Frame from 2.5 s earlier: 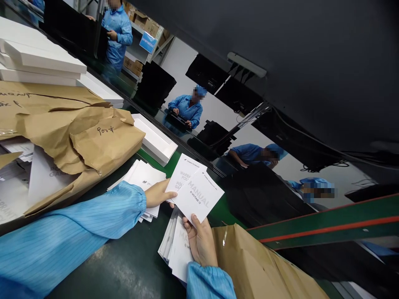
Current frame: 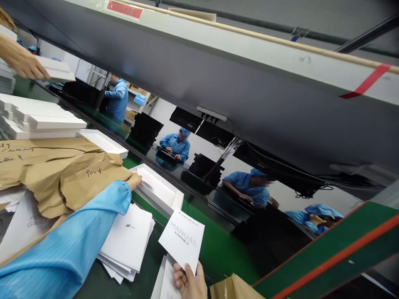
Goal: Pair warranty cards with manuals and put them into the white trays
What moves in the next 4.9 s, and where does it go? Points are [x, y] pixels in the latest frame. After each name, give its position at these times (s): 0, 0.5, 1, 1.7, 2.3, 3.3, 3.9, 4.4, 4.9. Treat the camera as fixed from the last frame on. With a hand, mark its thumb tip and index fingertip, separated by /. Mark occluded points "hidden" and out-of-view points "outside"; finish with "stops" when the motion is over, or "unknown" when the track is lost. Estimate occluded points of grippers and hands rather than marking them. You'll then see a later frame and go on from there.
white warranty card: [144, 183] [149, 185] [155, 187] [155, 187] [155, 187] [155, 187] [155, 187] hidden hidden
white manual booklet: [182, 239] [179, 241] [173, 201] [176, 202] [176, 202] [176, 202] [176, 202] hidden hidden
white warranty card: [129, 235] [129, 235] [129, 235] [129, 235] [135, 230] [150, 215] [149, 212] [151, 207] [156, 208]
white manual booklet: [171, 284] [171, 284] [171, 284] [171, 284] [171, 284] [198, 294] [192, 246] hidden hidden
right hand: [185, 261]/[191, 253] [183, 261]/[190, 254] [175, 205]/[179, 205] [163, 246]/[162, 239] [163, 275]/[157, 266] outside [193, 266]/[195, 259] unknown

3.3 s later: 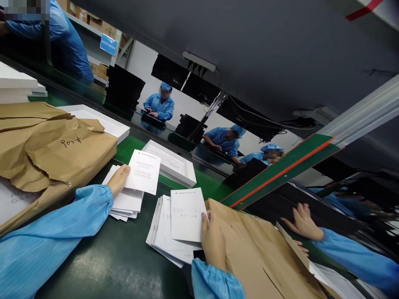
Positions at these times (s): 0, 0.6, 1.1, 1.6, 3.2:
white warranty card: [143, 172] [143, 170] [145, 165] [149, 165] [150, 166]
white manual booklet: [188, 214] [183, 187] hidden hidden [184, 187]
left hand: [131, 167]/[133, 174] [141, 178]/[138, 175] [139, 179]/[138, 170] [138, 172]/[139, 165] [142, 176]/[140, 174]
right hand: [201, 214]/[203, 219] [183, 199]/[185, 195] unknown

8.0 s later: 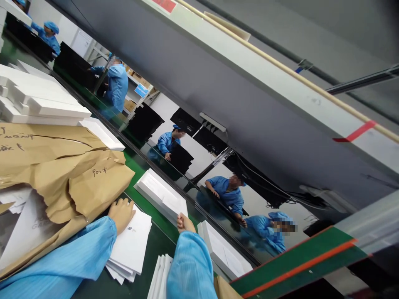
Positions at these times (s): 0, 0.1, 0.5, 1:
white manual booklet: hidden hidden [169, 288] outside
left hand: [134, 209]/[132, 206] [134, 209]/[132, 206] [131, 204]/[132, 205] [136, 212]/[139, 211]

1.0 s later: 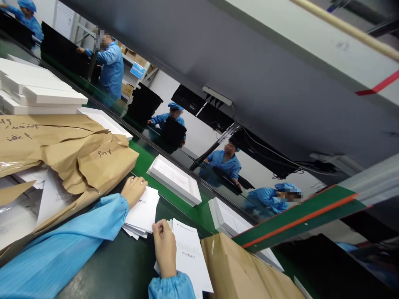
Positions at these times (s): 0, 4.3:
white warranty card: [143, 208] [164, 188]
white manual booklet: [188, 255] [184, 202]
left hand: [144, 187]/[146, 187] [161, 203]/[164, 198]
right hand: [156, 224]/[155, 229] [186, 218]/[184, 211]

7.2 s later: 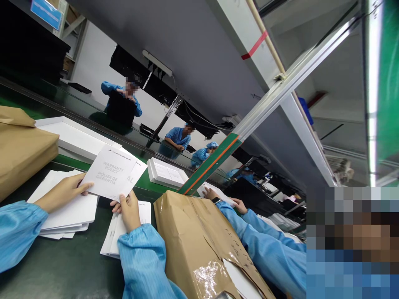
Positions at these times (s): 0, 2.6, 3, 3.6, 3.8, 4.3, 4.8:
white warranty card: [109, 172] [126, 150] [124, 152] [122, 155] [125, 153] [128, 157] [128, 157]
white manual booklet: [131, 173] [128, 149] [129, 152] [129, 158] [132, 156] [136, 162] [136, 162]
white warranty card: [67, 208] [67, 208] [67, 208] [67, 208] [67, 208] [67, 208] [72, 197]
left hand: [95, 184]/[92, 186] [87, 175]/[92, 175] [86, 175]/[93, 175] [86, 176]/[92, 175] [87, 176]/[93, 174] [83, 174]/[84, 167] [86, 223]/[88, 209]
right hand: [122, 192]/[119, 190] [124, 148]/[125, 150] unknown

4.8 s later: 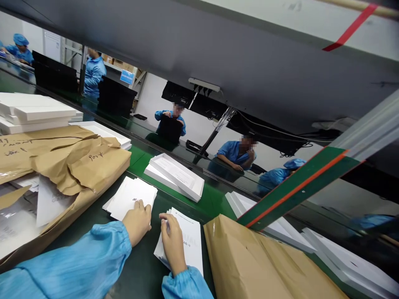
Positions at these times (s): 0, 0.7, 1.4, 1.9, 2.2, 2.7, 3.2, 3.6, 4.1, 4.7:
white warranty card: [138, 198] [138, 176] [149, 196] [146, 194] [147, 195] [145, 193] [144, 166] [154, 190] [153, 195] [149, 195]
white manual booklet: [186, 243] [186, 243] [186, 243] [186, 243] [186, 243] [186, 243] [186, 243] [185, 244] [195, 215] [169, 203]
left hand: [146, 222]/[147, 211] [130, 174]/[134, 176] [149, 213]/[146, 201] [143, 201]/[146, 189] [149, 205]/[146, 190] [149, 205]/[147, 188] [138, 175]/[138, 172] [151, 181]/[153, 179] [149, 186]/[153, 185] [153, 198]/[154, 184]
right hand: [165, 220]/[158, 215] [165, 220]/[159, 215] [165, 221]/[159, 216] [164, 221]/[159, 217] [164, 221]/[159, 216] [154, 226]/[150, 207] [160, 227]/[160, 211] [193, 241]/[203, 227] [206, 220]/[203, 219] [172, 212]/[172, 204]

